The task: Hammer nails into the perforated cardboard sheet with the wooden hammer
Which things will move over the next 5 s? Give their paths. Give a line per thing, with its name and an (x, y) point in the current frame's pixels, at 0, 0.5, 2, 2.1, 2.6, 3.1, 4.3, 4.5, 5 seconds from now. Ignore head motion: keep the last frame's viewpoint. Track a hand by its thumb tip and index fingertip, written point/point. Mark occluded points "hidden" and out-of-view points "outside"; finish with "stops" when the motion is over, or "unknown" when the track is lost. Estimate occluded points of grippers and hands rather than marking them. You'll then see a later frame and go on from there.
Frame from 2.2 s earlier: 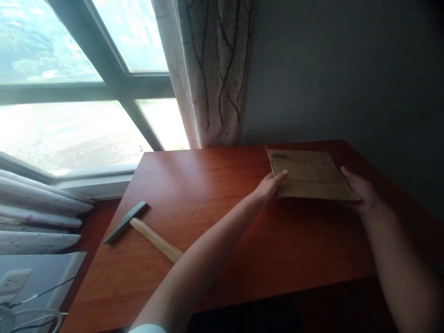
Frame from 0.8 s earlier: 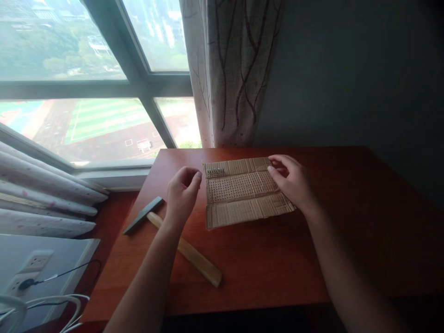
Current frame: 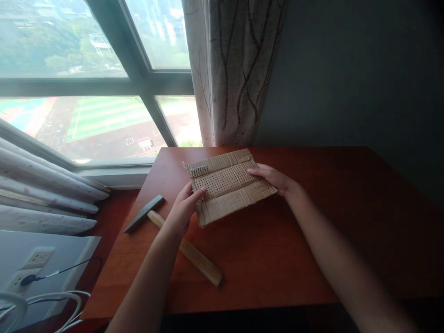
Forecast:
steel nail: hidden hidden (185, 164) (186, 164) (187, 162) (175, 160) (179, 212) stops
steel nail: hidden hidden hidden hidden hidden hidden hidden (190, 170) (186, 158)
left hand: (208, 186)/(209, 179) (175, 178)/(174, 178) (182, 160)/(183, 159) (183, 160)/(184, 159) (185, 162)/(186, 160) (172, 155)/(170, 151) (186, 173)/(185, 170) (189, 171)/(189, 171) (179, 154)/(179, 155)
right hand: (248, 172)/(242, 170) (241, 153)/(239, 149) (204, 175)/(206, 162) (203, 175)/(205, 162) (206, 176)/(199, 170) (207, 177)/(198, 173) (209, 175)/(200, 172) stops

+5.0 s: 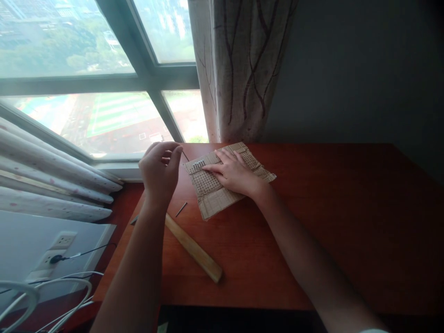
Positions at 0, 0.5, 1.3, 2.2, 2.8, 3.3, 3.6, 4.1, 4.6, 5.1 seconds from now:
steel nail: (185, 155) (184, 180) (183, 209) stops
steel nail: hidden hidden (195, 167) (195, 166) (194, 165) (188, 156) (180, 189) (183, 202) stops
left hand: (180, 151)/(181, 151) (182, 198)/(181, 201) (192, 168)/(192, 166) (194, 166)/(194, 165) (191, 161)/(191, 160) (182, 155)/(182, 151) (181, 183)/(180, 181) (184, 200)/(183, 201) (185, 205)/(185, 202) (190, 173)/(191, 170)

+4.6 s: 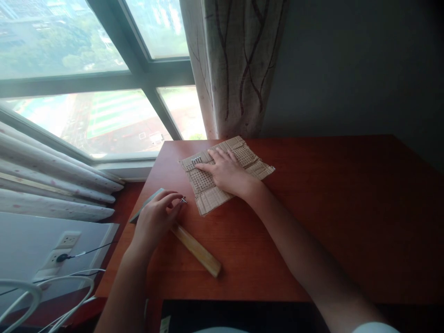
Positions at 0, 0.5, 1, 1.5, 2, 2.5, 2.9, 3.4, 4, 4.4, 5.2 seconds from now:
steel nail: hidden hidden (191, 158) (179, 180) (181, 198) (183, 213) (185, 224) stops
steel nail: hidden hidden hidden hidden hidden hidden hidden hidden (194, 162) (191, 154) (177, 208)
left hand: (182, 202)/(183, 199) (186, 170)/(187, 166) (186, 156)/(187, 156) (174, 176)/(172, 180) (172, 197)/(169, 199) (177, 197)/(173, 202) (177, 197)/(174, 201) (177, 199)/(175, 203) (191, 166)/(194, 162) (186, 150)/(188, 151) (176, 194)/(175, 196)

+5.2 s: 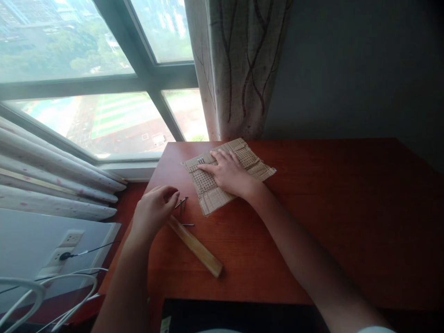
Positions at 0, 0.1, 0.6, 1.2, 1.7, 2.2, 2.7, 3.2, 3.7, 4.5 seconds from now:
steel nail: hidden hidden (200, 161) (184, 156) (185, 202) (191, 205) stops
steel nail: hidden hidden hidden hidden hidden hidden (201, 161) (201, 160) (192, 148) hidden
left hand: (179, 194)/(178, 196) (180, 187)/(180, 187) (197, 163)/(197, 163) (177, 155)/(177, 155) (184, 203)/(182, 205) (180, 199)/(176, 203) (189, 176)/(188, 173) (199, 160)/(200, 161) (187, 145)/(187, 146) (178, 197)/(176, 200)

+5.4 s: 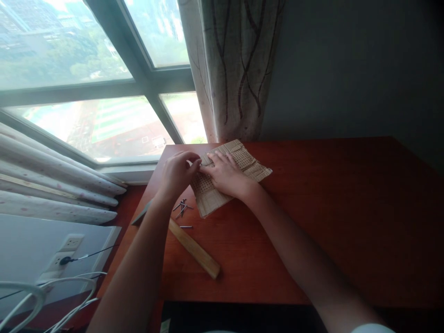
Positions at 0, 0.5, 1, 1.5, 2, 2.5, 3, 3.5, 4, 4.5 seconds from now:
steel nail: (201, 162) (200, 155) (181, 196) (176, 205) hidden hidden hidden hidden hidden hidden
left hand: (199, 162)/(199, 161) (195, 147)/(195, 150) (178, 191)/(176, 192) (176, 202)/(175, 203) (168, 198)/(167, 197) (174, 199)/(173, 200) (178, 205)/(177, 206) (168, 203)/(168, 202) (185, 200)/(185, 203) (194, 185)/(188, 180)
right hand: (211, 173)/(197, 167) (211, 173)/(196, 169) (212, 173)/(196, 168) (212, 173)/(196, 168) (212, 173)/(196, 168) (212, 172)/(196, 168) (211, 172)/(196, 168) (212, 172)/(196, 168) (211, 172)/(197, 167) (222, 160)/(217, 145)

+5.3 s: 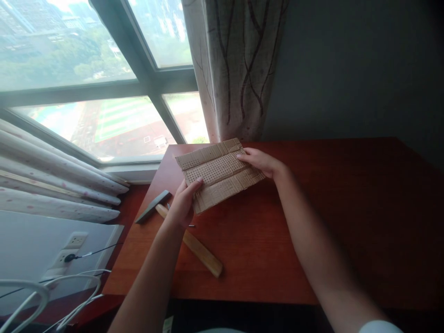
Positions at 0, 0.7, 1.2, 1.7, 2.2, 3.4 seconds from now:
perforated cardboard sheet: (219, 173) (192, 163) stops
left hand: (204, 180)/(204, 173) (163, 165)/(161, 162) (268, 201)/(273, 196) (261, 204)/(264, 205) (262, 209)/(265, 207) (264, 210)/(267, 206)
right hand: (236, 157)/(233, 159) (220, 145)/(220, 143) (264, 174)/(260, 180) (255, 187)/(246, 192) (254, 189)/(244, 196) (254, 189)/(245, 197)

